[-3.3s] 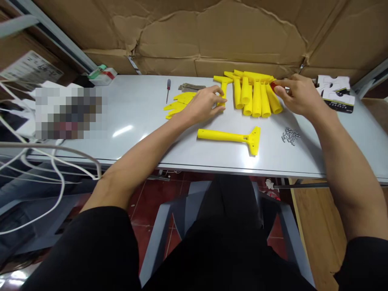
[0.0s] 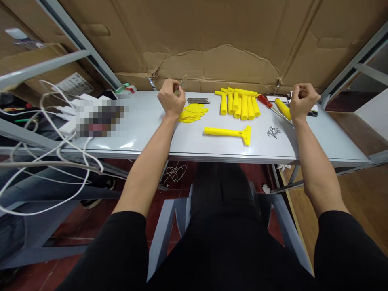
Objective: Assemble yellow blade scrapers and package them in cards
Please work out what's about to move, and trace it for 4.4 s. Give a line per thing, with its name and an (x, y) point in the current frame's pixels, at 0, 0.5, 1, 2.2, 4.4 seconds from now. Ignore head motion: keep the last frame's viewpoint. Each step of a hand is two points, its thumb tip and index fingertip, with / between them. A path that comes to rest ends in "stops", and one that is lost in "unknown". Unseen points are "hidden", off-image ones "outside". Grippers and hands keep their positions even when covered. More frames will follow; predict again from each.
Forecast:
metal scraper blade: (182, 82) (170, 88) (177, 92) (235, 100) (231, 113)
left hand: (183, 91)/(181, 89) (173, 93)/(172, 98) (176, 95)/(177, 98) (237, 104)/(230, 105) (225, 113)/(230, 111)

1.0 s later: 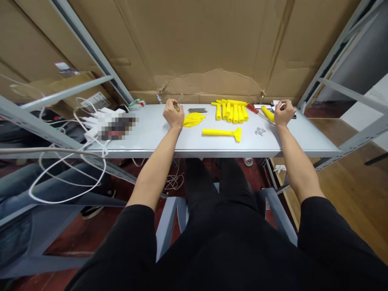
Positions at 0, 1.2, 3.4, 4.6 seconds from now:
yellow scraper handle: (222, 133) (222, 133) (222, 133) (215, 129)
metal scraper blade: (179, 102) (225, 108) (223, 118) (230, 134)
left hand: (178, 104)/(179, 106) (226, 107)/(221, 109) (217, 115)/(221, 114) (219, 127)/(222, 131)
right hand: (281, 104)/(279, 105) (226, 108)/(226, 109) (220, 121)/(223, 124) (235, 132)/(229, 125)

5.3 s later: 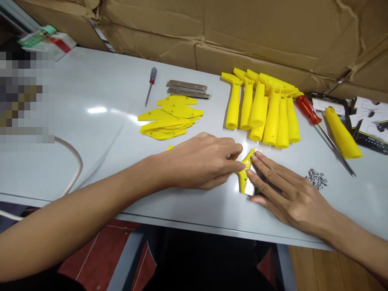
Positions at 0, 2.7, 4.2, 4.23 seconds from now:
metal scraper blade: (250, 175) (263, 173) stops
yellow cover plate: hidden (190, 68) (263, 170) (263, 170)
left hand: (231, 168)/(235, 169) (240, 177)/(251, 177) (248, 179)/(244, 182) (249, 179)/(243, 182)
right hand: (253, 195)/(249, 173) (221, 67)/(200, 51) (275, 179)/(265, 172) (275, 179)/(265, 172)

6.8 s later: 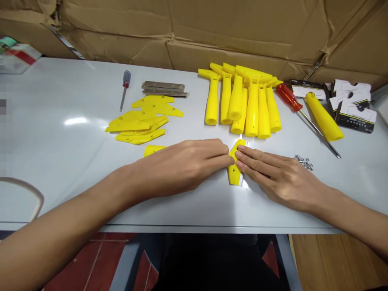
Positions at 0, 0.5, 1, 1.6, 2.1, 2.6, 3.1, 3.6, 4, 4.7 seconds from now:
yellow scraper handle: (195, 158) (194, 157) (194, 155) (194, 153) (204, 162) (210, 172) (209, 163) (205, 174) (200, 176) (195, 176)
metal scraper blade: (243, 164) (243, 165) (244, 165) (243, 164) (248, 153) (248, 146) (248, 145) (246, 144) (245, 145) (238, 140)
yellow cover plate: (236, 162) (238, 164) (239, 164) (239, 162) (240, 152) (246, 151) (243, 149) (241, 153) (239, 154) (234, 150)
small metal screw: hidden hidden (286, 164) (273, 151) (262, 149) (261, 160) (277, 138) (249, 169) (243, 167) (240, 167)
left hand: (220, 162)/(230, 170) (219, 173)/(240, 175) (222, 172)/(237, 174) (218, 174)/(240, 171) (226, 165)/(236, 162) (246, 165)/(242, 161) (245, 161)/(231, 159) (243, 165)/(231, 165) (245, 168)/(231, 167) (238, 157)/(224, 161)
right hand: (256, 174)/(237, 164) (321, 148)/(308, 139) (291, 165)/(287, 164) (287, 155)/(275, 152) (269, 158)/(261, 152) (260, 168)/(254, 170) (281, 141)/(276, 129) (262, 165)/(255, 172) (255, 170)/(248, 172) (249, 182)/(242, 177)

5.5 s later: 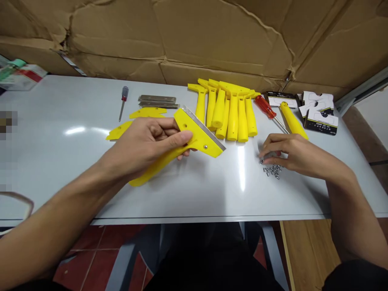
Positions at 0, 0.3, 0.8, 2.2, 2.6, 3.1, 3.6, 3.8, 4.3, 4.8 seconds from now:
yellow scraper handle: (170, 155) (166, 157) (181, 168) (194, 128) (177, 155) (178, 153) (189, 160) (191, 158) stops
metal scraper blade: (204, 128) (202, 127) (232, 183) (242, 106) (213, 131) (211, 136) (218, 147) (220, 144) (222, 143) (223, 143)
yellow cover plate: (199, 133) (197, 132) (226, 181) (235, 113) (208, 136) (206, 140) (213, 151) (215, 150) (217, 148) (218, 148)
small metal screw: (206, 147) (206, 144) hidden (211, 192) (210, 186) (209, 180) (224, 164) stops
small metal nut: (261, 161) (261, 155) (251, 143) hidden (239, 161) (239, 161) hidden hidden hidden hidden
left hand: (199, 137)/(193, 144) (198, 141)/(193, 140) (208, 187)/(217, 195) (234, 115)/(231, 115) (215, 144)/(207, 139) (208, 148)/(205, 145) (214, 156)/(209, 157) (218, 156)/(215, 155) (222, 157)/(221, 150) (223, 158)/(218, 153)
right hand: (263, 161)/(261, 159) (264, 156)/(263, 155) (258, 143)/(252, 139) (236, 183)/(230, 185) (222, 189)/(206, 186) (224, 192)/(212, 182) (231, 163)/(229, 163) (227, 164)/(224, 164) (231, 165)/(225, 164) (229, 165)/(225, 160)

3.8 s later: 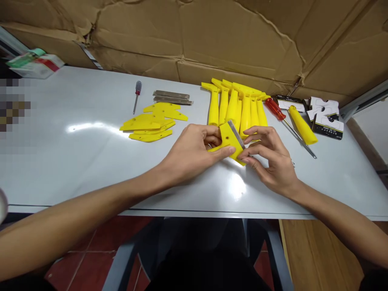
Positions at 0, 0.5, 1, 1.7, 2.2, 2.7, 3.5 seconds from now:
yellow scraper handle: (209, 150) (211, 150) (212, 151) (213, 153) (209, 160) (194, 153) (197, 160)
metal scraper blade: (238, 138) (242, 136) (242, 137) (241, 141) (244, 157) (238, 178) (240, 190)
yellow cover plate: (233, 143) (236, 141) (236, 142) (235, 144) (239, 156) (232, 175) (234, 186)
small metal screw: (239, 158) (241, 157) (241, 157) (241, 160) (239, 160) (238, 160) (242, 168)
small metal nut: hidden hidden hidden hidden hidden (251, 156) (242, 165)
left hand: (236, 150)/(232, 149) (241, 150)/(239, 144) (242, 151)/(235, 147) (238, 152)/(237, 147) (240, 162)/(237, 158) (227, 169)/(226, 171) (227, 178)/(231, 181)
right hand: (243, 158)/(241, 158) (248, 159)/(243, 157) (245, 160)/(243, 154) (241, 164)/(242, 163) (247, 166)/(244, 160) (259, 155)/(255, 153) (249, 170)/(244, 168)

